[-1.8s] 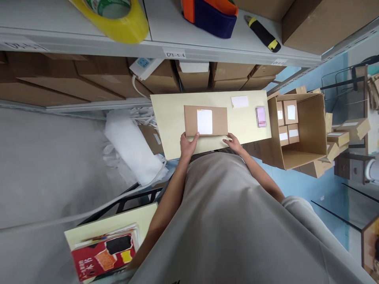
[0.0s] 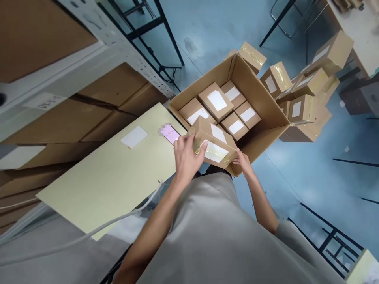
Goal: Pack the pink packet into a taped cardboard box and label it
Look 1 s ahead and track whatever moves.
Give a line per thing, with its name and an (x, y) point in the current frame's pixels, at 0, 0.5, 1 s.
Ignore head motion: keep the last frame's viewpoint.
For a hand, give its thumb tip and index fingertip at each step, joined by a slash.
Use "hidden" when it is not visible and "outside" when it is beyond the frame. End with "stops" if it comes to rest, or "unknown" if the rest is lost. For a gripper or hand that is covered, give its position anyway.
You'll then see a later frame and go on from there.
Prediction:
small taped cardboard box with white label: (214, 143) (254, 105) (235, 87)
left hand: (204, 142)/(196, 134) (247, 100)/(241, 90) (216, 126)/(216, 121)
right hand: (235, 147)/(231, 154) (262, 121)/(257, 123) (244, 114)/(243, 114)

